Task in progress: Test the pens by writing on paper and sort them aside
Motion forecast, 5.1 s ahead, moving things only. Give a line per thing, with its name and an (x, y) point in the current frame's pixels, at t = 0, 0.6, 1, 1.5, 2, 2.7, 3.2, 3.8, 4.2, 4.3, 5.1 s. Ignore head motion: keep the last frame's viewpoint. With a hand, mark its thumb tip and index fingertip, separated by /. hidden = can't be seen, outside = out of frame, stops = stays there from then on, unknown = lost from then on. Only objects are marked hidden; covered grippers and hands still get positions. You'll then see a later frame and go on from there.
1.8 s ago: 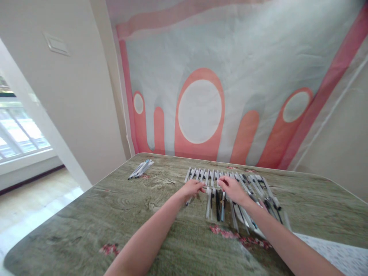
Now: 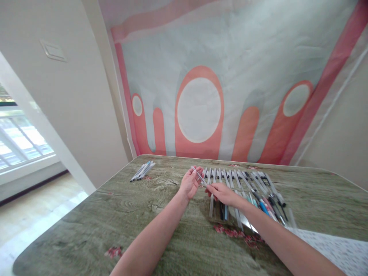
right hand: (207, 187)/(207, 196) (212, 181)/(215, 189) (212, 181)/(213, 187) (214, 179)/(213, 186) (214, 180)/(214, 185) (214, 181)/(214, 186) (214, 182)/(213, 187) (215, 185)/(213, 186) (214, 184)/(215, 188) stops

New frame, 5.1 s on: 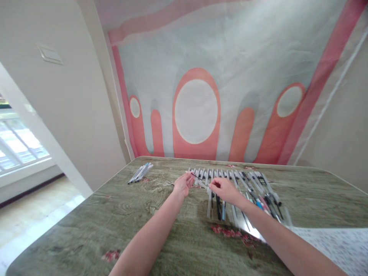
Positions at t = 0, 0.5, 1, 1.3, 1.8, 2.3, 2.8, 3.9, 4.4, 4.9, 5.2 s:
clear gel pen: (199, 180) (199, 199) (201, 202) stops
clear gel pen: hidden hidden hidden hidden hidden hidden hidden hidden (170, 176) (171, 176) (186, 177)
bunch of clear pens: (140, 172) (140, 172) (140, 172) (140, 172) (140, 172) (140, 172) (136, 176) (159, 176) stops
left hand: (190, 173)/(190, 173) (202, 184)/(201, 185) (204, 191)/(204, 185) (205, 190)/(204, 185) (204, 191)/(203, 187) (201, 187)/(202, 185) (156, 170)/(154, 165) (167, 176)/(163, 175) (171, 179)/(170, 180) (173, 177)/(171, 175) (186, 179)/(187, 178)

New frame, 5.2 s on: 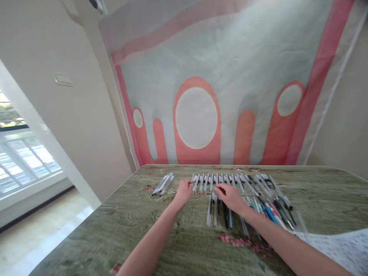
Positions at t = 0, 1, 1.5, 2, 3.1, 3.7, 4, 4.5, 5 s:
clear gel pen: (190, 184) (206, 197) (194, 207) (191, 201) (201, 196) (207, 198) (207, 197) (191, 207) (192, 210)
left hand: (191, 186)/(191, 185) (209, 195)/(210, 204) (208, 192)/(209, 198) (204, 195)/(201, 197) (206, 197)/(207, 197) (211, 196)/(213, 204) (210, 197)/(211, 206) (201, 190)/(203, 195) (201, 191)/(204, 196)
right hand: (217, 189)/(215, 192) (213, 192)/(211, 196) (213, 192)/(210, 192) (215, 190)/(213, 190) (215, 190)/(213, 192) (213, 190)/(213, 194) (215, 187)/(215, 191) (208, 190)/(209, 193) (206, 198)/(207, 199)

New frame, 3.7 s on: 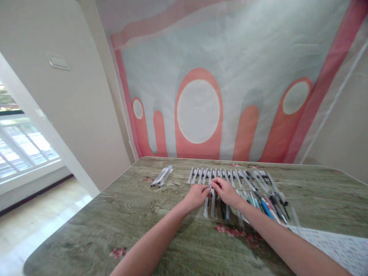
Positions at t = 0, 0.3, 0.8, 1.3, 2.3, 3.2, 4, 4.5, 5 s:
clear gel pen: (206, 190) (206, 190) (190, 199) (190, 202) (191, 177) stops
left hand: (210, 189)/(211, 197) (209, 190)/(209, 198) (199, 183)/(202, 188) (199, 184)/(202, 188) (189, 171)/(193, 170) (192, 175)/(192, 175) (192, 176)/(191, 179) stops
right hand: (212, 183)/(212, 187) (214, 180)/(213, 184) (207, 183)/(208, 186) (204, 190)/(205, 192) (200, 188)/(203, 194) (203, 182)/(203, 187) stops

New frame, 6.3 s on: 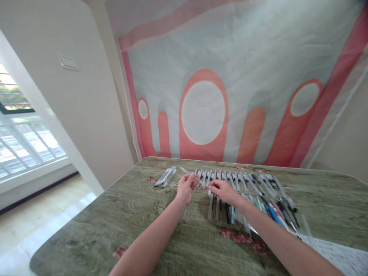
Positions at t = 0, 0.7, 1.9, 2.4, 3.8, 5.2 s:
clear gel pen: (194, 177) (193, 178) (201, 196) (202, 201) (203, 205) (203, 205)
left hand: (192, 175)/(191, 177) (194, 176)/(194, 177) (202, 198)/(204, 202) (204, 198)/(201, 197) unknown
right hand: (209, 188)/(209, 191) (208, 188)/(208, 191) (209, 197)/(209, 195) (210, 194)/(209, 193) (212, 189)/(210, 191) (211, 182)/(210, 187)

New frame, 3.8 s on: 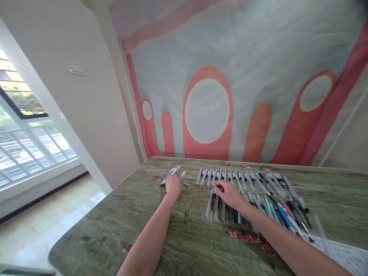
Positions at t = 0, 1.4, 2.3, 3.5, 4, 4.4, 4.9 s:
right hand: (217, 188)/(215, 190) (217, 181)/(216, 186) (219, 179)/(218, 184) (219, 180)/(216, 181) (218, 182)/(215, 183) stops

